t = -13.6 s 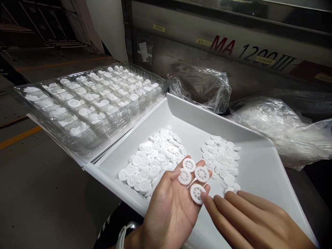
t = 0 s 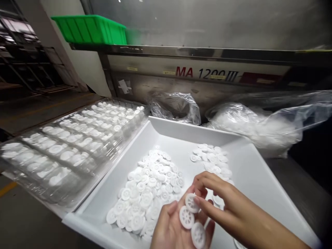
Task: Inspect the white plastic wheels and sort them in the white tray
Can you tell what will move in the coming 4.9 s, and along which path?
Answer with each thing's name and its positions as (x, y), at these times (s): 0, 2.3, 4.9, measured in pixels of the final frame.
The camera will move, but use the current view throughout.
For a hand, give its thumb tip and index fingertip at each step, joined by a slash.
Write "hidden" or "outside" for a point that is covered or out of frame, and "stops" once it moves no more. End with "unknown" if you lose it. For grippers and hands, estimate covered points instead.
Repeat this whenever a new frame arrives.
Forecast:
white spoked plastic wheel: (192, 203) (198, 210) (218, 226)
white spoked plastic wheel: (187, 217) (191, 227) (206, 236)
white spoked plastic wheel: (198, 235) (211, 228) hidden
left hand: (177, 197)/(190, 189) (188, 209)/(202, 193) (207, 228)/(223, 213)
right hand: (196, 194)/(196, 199) (210, 227)/(206, 200) (229, 242)/(229, 221)

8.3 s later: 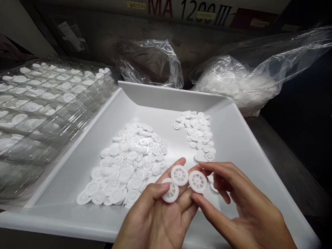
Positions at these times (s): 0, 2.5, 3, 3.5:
white spoked plastic wheel: hidden hidden (203, 188) (195, 187)

